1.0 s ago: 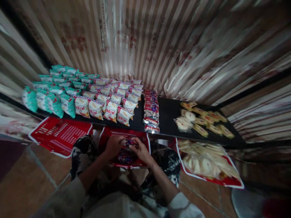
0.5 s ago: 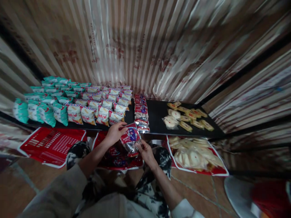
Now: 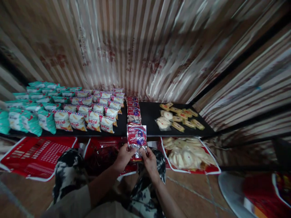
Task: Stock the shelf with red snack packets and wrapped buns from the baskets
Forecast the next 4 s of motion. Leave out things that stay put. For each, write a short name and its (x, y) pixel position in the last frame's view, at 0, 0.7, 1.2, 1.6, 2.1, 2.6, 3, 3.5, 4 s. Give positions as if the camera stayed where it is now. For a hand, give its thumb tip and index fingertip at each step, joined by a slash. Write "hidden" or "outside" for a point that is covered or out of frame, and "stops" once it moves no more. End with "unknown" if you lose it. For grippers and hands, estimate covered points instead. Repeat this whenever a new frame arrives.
red and silver snack packet: (137, 142) (153, 135) (142, 127) (148, 118) (151, 120) (148, 119) (138, 115) (135, 116) (135, 114)
left hand: (139, 148)/(135, 148) (151, 141)/(149, 138) (141, 134)/(137, 127) (135, 130)/(137, 122) (136, 129)/(138, 123) (139, 134)/(140, 130) (139, 138)/(141, 134) stops
right hand: (141, 149)/(140, 151) (157, 143)/(155, 145) (147, 131)/(145, 133) (153, 121)/(151, 124) (156, 123)/(154, 125) (153, 122)/(151, 124) (142, 116)/(141, 119) (139, 118)/(143, 115) (131, 118)/(132, 115)

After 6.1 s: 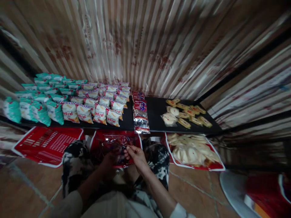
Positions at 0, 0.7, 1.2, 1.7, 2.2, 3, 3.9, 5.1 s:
red and silver snack packet: (140, 110) (140, 110) (140, 110) (140, 110) (140, 110) (141, 111) (141, 114) (141, 118)
red and silver snack packet: (118, 151) (140, 142) (165, 134) (162, 128) (158, 122) (158, 125) (158, 127) (157, 120)
left hand: (121, 158)/(122, 155) (143, 148)/(142, 148) (151, 141)/(154, 138) (141, 137)/(145, 129) (146, 134)/(147, 120) (146, 133)/(147, 122) (144, 127)/(146, 122) (140, 134)/(143, 132)
right hand: (126, 147)/(124, 148) (147, 149)/(144, 146) (170, 141)/(169, 141) unknown

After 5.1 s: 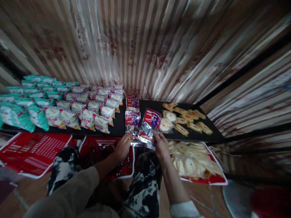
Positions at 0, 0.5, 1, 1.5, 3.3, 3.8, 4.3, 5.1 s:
red and silver snack packet: (150, 126) (133, 114) stops
red and silver snack packet: hidden hidden hidden hidden (112, 152) (108, 157) (103, 162) (115, 168)
left hand: (130, 142)/(134, 139) (131, 142)/(134, 141) (131, 141)/(135, 139) (131, 141)/(134, 140) (105, 160)/(107, 158) (101, 157)/(97, 152) (94, 161)/(92, 159) (120, 161)/(115, 155)
right hand: (153, 131)/(153, 132) (138, 116)/(140, 115) (138, 118)/(139, 115) (135, 119)/(135, 116) (107, 148)/(108, 148) (115, 156)/(117, 154) (114, 165)/(117, 161) (118, 169)/(120, 157)

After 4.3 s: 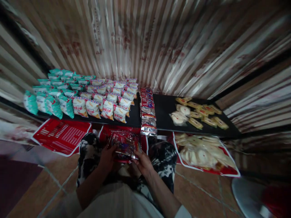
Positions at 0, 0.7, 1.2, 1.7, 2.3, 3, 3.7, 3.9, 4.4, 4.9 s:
red and silver snack packet: (124, 147) (140, 150) (151, 144) (177, 148) (157, 119) (150, 120) stops
left hand: (117, 146)/(115, 144) (145, 144)/(139, 140) (144, 147)/(141, 143) (170, 156)/(169, 156) (153, 126)/(149, 117) (146, 127)/(146, 120) (138, 128)/(137, 123) (129, 137)/(130, 136) unknown
right hand: (134, 150)/(135, 148) (141, 152)/(142, 143) (158, 145)/(153, 142) (181, 150)/(180, 147) (162, 120)/(164, 116) (156, 120)/(155, 116) (158, 127)/(156, 121) (142, 141)/(138, 138) unknown

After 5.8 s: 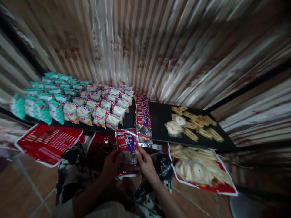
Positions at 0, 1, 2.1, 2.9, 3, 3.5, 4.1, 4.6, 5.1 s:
red and silver snack packet: (127, 150) (147, 108) (143, 106) stops
red and silver snack packet: hidden hidden hidden hidden hidden (118, 152) (117, 153) (122, 152) (142, 137)
left hand: (123, 153)/(123, 156) (145, 114)/(144, 108) (140, 113)/(140, 109) (129, 146)/(133, 145) (120, 152)/(123, 151) (111, 162)/(114, 160) (108, 153)/(110, 152) (110, 148)/(113, 147) (137, 137)/(137, 141)
right hand: (136, 151)/(133, 152) (153, 110)/(152, 110) (148, 110)/(148, 108) (137, 139)/(133, 137) (122, 153)/(118, 156) unknown

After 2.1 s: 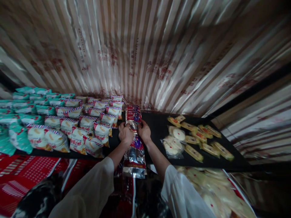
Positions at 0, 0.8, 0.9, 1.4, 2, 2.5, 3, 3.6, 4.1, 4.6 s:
red and silver snack packet: hidden hidden hidden (106, 180) (103, 183) (105, 191) (129, 168) (139, 120) (135, 114) (133, 113)
left hand: (129, 130)/(129, 124) (115, 178)/(121, 176) (104, 186)/(108, 183) (96, 199)/(100, 193) (89, 186)/(94, 183) (83, 191)/(90, 186) (120, 174)/(120, 178) (133, 129)/(134, 121) (132, 119)/(133, 115) (133, 119)/(134, 117)
right hand: (140, 124)/(140, 121) (119, 176)/(115, 171) (102, 196)/(97, 200) unknown

